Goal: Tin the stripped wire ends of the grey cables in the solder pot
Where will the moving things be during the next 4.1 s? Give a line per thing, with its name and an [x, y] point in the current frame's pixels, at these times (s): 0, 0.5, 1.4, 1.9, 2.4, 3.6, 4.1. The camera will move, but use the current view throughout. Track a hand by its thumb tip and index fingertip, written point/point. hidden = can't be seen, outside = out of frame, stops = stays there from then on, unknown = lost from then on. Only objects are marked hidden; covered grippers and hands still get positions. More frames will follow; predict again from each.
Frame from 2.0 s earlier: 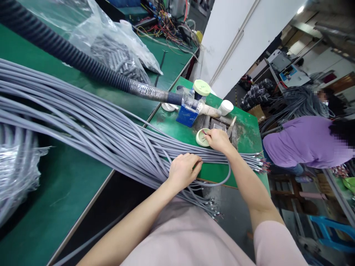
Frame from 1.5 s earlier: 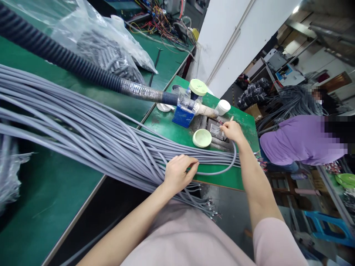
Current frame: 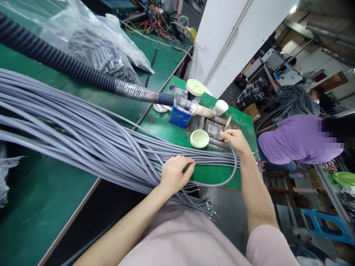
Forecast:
grey cable with stripped wire ends: [223, 184] [234, 214] [225, 224] [212, 234] [210, 225] [236, 201] [220, 170]
left hand: [194, 164]/[194, 165] [227, 173]/[223, 168] [226, 192]/[227, 193] [222, 207]/[217, 219] [211, 188]/[212, 190] [202, 176]/[205, 172] [187, 163]/[190, 161]
right hand: [221, 132]/[221, 140] [227, 167]/[226, 177] [231, 184]/[223, 178] [239, 166]/[235, 176] [214, 173]/[211, 173] [230, 161]/[226, 154] [218, 131]/[213, 132]

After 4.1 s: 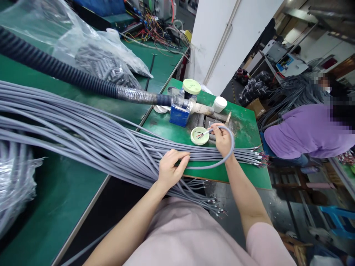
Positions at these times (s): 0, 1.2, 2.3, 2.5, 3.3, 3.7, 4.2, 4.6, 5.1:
grey cable with stripped wire ends: [219, 164] [216, 148] [231, 189] [229, 207] [219, 206] [218, 207] [219, 213] stops
left hand: [187, 158]/[190, 156] [185, 157]/[188, 154] [195, 163]/[199, 159] [209, 169]/[215, 166] [218, 177]/[215, 186] [215, 174]/[208, 180] [214, 173]/[209, 177] [214, 174]/[211, 177] [214, 173]/[211, 173]
right hand: [215, 126]/[211, 127] [230, 117]/[226, 118] [230, 154]/[225, 149] [223, 182]/[219, 174] [215, 187]/[212, 193] [214, 187]/[211, 191] [215, 185]/[211, 189] stops

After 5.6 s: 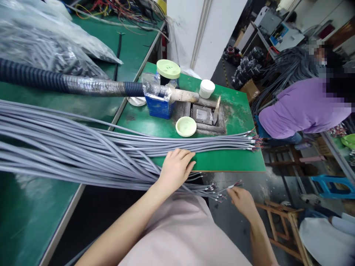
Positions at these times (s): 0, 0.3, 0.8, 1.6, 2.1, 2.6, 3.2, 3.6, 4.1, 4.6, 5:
grey cable with stripped wire ends: hidden hidden [218, 157] [215, 205] [210, 209] [209, 208] [208, 208] [208, 207] [209, 207] [212, 200] [211, 195]
left hand: [196, 163]/[198, 155] [204, 163]/[205, 151] [207, 161]/[205, 158] [218, 175]/[218, 171] [211, 168]/[209, 169] [211, 161]/[206, 168] [208, 167]/[206, 170] [204, 160]/[204, 160] [205, 162]/[204, 164] [213, 166]/[211, 168] [205, 160]/[202, 162]
right hand: [228, 188]/[231, 198] [208, 193]/[209, 198] [205, 184]/[201, 185] [224, 179]/[216, 180] [215, 179]/[207, 181] [213, 178]/[206, 180] [213, 176]/[206, 179] [213, 177]/[205, 180] [212, 179]/[204, 182] [215, 167]/[211, 161] [210, 162]/[205, 164]

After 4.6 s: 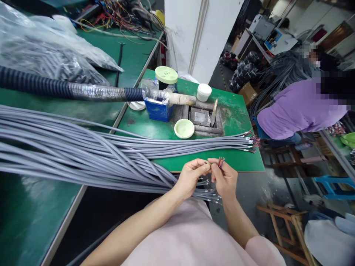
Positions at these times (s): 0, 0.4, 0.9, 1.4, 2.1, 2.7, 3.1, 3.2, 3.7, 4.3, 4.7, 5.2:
grey cable with stripped wire ends: [210, 198] [208, 193] [207, 166] [206, 162] [210, 151] [211, 150] [210, 150] [210, 151] [215, 185] [217, 189] [214, 194] [208, 196]
left hand: [209, 165]/[208, 167] [202, 160]/[199, 162] [186, 156]/[187, 157] [187, 156]/[190, 156] [183, 156]/[186, 155] [183, 156]/[186, 155] [183, 156]/[186, 155] [183, 156]/[186, 155] [200, 156]/[199, 146] [205, 151]/[206, 153] [206, 156]/[212, 157] [208, 163]/[209, 164]
right hand: [211, 166]/[208, 160] [206, 161]/[202, 163] [191, 126]/[195, 134] [184, 128]/[186, 129] [206, 113]/[208, 116] [205, 115]/[207, 117] [205, 115]/[207, 117] [206, 114]/[208, 117] [212, 144]/[212, 151] [210, 157]/[208, 163] [211, 164]/[205, 176] [203, 155]/[203, 158]

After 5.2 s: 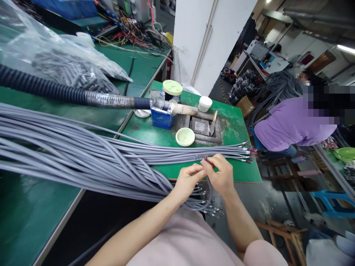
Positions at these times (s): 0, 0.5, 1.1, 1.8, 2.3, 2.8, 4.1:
grey cable with stripped wire ends: [206, 205] [204, 208] [203, 213] [204, 166] [196, 163] [194, 166] [189, 145]
left hand: [208, 171]/[208, 172] [204, 172]/[205, 172] [192, 162]/[195, 160] [169, 159]/[171, 155] stops
right hand: [203, 163]/[203, 165] [203, 161]/[202, 162] [202, 175]/[196, 169] [203, 127]/[199, 128] [188, 124]/[187, 128] [184, 127]/[184, 130] [205, 114]/[206, 119]

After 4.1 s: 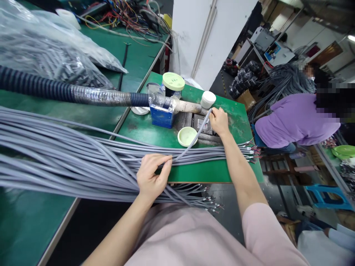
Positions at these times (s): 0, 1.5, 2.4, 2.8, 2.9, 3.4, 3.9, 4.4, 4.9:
grey cable with stripped wire ends: [191, 145] [214, 232] [213, 223] [213, 223] [213, 222] [212, 219] [212, 218] stops
left hand: [170, 162]/[171, 159] [210, 177]/[212, 187] [211, 178]/[210, 184] [209, 175]/[213, 179] [208, 174]/[211, 179] [205, 175]/[204, 175] [208, 171]/[207, 169] [207, 172]/[204, 174] [202, 169]/[201, 169]
right hand: [209, 112]/[209, 117] [215, 201]/[215, 194] [215, 185]/[210, 196] [214, 186]/[209, 198] [213, 186]/[208, 197] [214, 184]/[209, 194] [212, 183]/[207, 194] [211, 179]/[201, 175] [206, 174]/[199, 174]

